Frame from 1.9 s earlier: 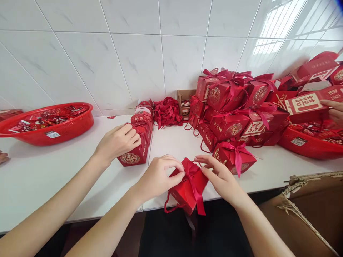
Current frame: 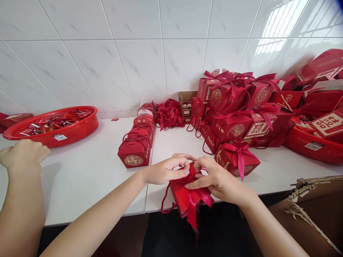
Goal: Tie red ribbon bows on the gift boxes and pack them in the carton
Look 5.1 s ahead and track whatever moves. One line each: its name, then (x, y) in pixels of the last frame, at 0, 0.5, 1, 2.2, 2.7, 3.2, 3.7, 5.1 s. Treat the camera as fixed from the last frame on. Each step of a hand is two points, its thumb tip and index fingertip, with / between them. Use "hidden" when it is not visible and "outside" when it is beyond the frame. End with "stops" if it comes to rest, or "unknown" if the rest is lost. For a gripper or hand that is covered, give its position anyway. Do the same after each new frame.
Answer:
left hand: (189, 172)/(185, 179) (190, 176)/(184, 180) (189, 182)/(180, 178) (193, 180)/(180, 179) (194, 179)/(174, 182) (192, 180)/(175, 184) (191, 179)/(178, 184) (162, 169)/(153, 161)
right hand: (201, 181)/(184, 189) (197, 181)/(185, 189) (197, 182)/(185, 189) (206, 168)/(205, 160) (203, 174)/(202, 165) (206, 175)/(209, 176) (210, 170)/(215, 178) unknown

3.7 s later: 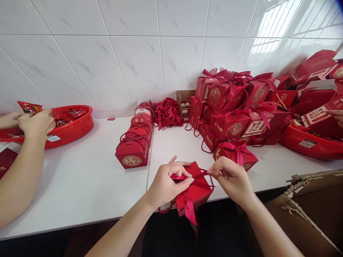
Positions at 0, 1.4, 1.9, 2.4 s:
red gift box with ribbon bow and red cord: (191, 189) hidden (299, 217) (299, 213)
left hand: (192, 178)/(179, 184) (162, 170)/(152, 161) (162, 169)/(152, 160) (161, 170)/(154, 163)

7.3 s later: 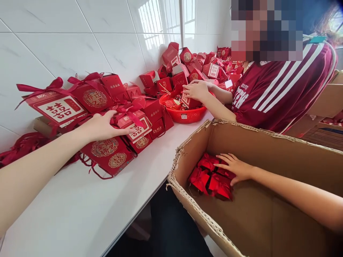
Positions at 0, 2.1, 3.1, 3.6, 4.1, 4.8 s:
pair of red gift boxes with gold emblems: (221, 182) (224, 176) stops
red gift box with double-happiness label: (136, 128) (231, 215) (229, 214) (219, 204) (217, 210) (212, 198)
left hand: (135, 129)/(116, 110) (203, 167)/(206, 154) (187, 163)/(199, 154) (181, 157)/(191, 145) (181, 158)/(191, 145) (165, 150)/(167, 127)
right hand: (230, 182)/(214, 165) (228, 207)/(231, 196) (222, 198)/(214, 174) (222, 208)/(221, 214) (221, 205)/(224, 203) (217, 180)/(220, 170)

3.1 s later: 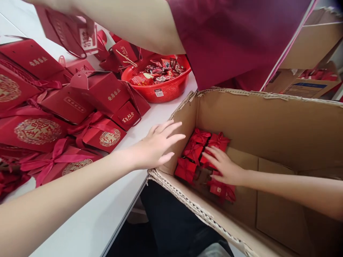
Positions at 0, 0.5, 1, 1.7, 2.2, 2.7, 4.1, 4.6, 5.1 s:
red gift box with double-happiness label: (222, 188) (211, 181) (210, 186) (205, 176) stops
red gift box with double-happiness label: outside outside outside outside outside outside hidden (309, 108) (274, 142)
red gift box with round gold emblem: outside outside outside outside outside outside hidden outside (316, 152)
red gift box with gold cord handle: hidden hidden hidden hidden hidden hidden outside (176, 118) (257, 156)
left hand: (171, 152)/(183, 138) (162, 148)/(172, 130) (162, 149)/(172, 130) (130, 149)/(125, 113) outside outside unknown
right hand: (214, 175)/(203, 154) (215, 182)/(214, 187) (214, 180)/(216, 177) (207, 160)/(209, 148) (18, 87)/(8, 28) outside unknown

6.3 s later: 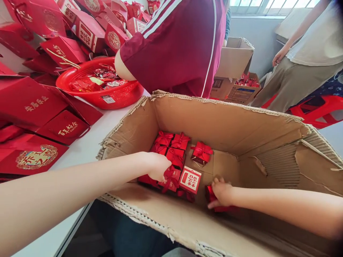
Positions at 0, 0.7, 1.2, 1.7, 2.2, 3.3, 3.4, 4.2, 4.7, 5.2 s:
red gift box with double-happiness label: (190, 180) (197, 165) (197, 167) (195, 166) (193, 165) stops
red gift box with round gold emblem: (220, 198) (188, 182) stops
left hand: (163, 183)/(167, 175) (155, 223)/(150, 220) (155, 225)/(152, 218) (157, 229)/(149, 222) (157, 229)/(149, 223) outside/(141, 211) outside/(44, 218) unknown
right hand: (212, 209)/(208, 182) (202, 169)/(204, 156) (207, 158)/(206, 159) unknown

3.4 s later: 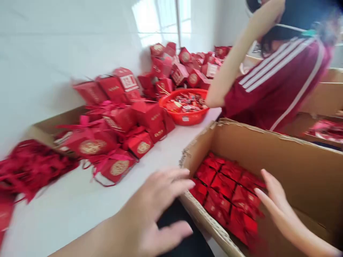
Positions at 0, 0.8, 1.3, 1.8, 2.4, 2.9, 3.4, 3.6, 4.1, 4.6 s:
row of three red gift boxes with gold emblems: (114, 151) (103, 160) (89, 187) (85, 199) (90, 187) (273, 125) (318, 205) (308, 195) (302, 196) (298, 197)
left hand: (181, 219)/(185, 183) (72, 155)/(60, 137) (10, 229)/outside (38, 240)/outside (80, 204)/(74, 167) unknown
right hand: (253, 185)/(257, 169) (141, 159)/(122, 141) (133, 172)/(113, 151) (112, 192)/(91, 168) (112, 182)/(94, 159) (311, 143)/(301, 91) outside/(327, 188) (341, 227)/(318, 184) (326, 223)/(311, 186) (322, 222)/(313, 185)

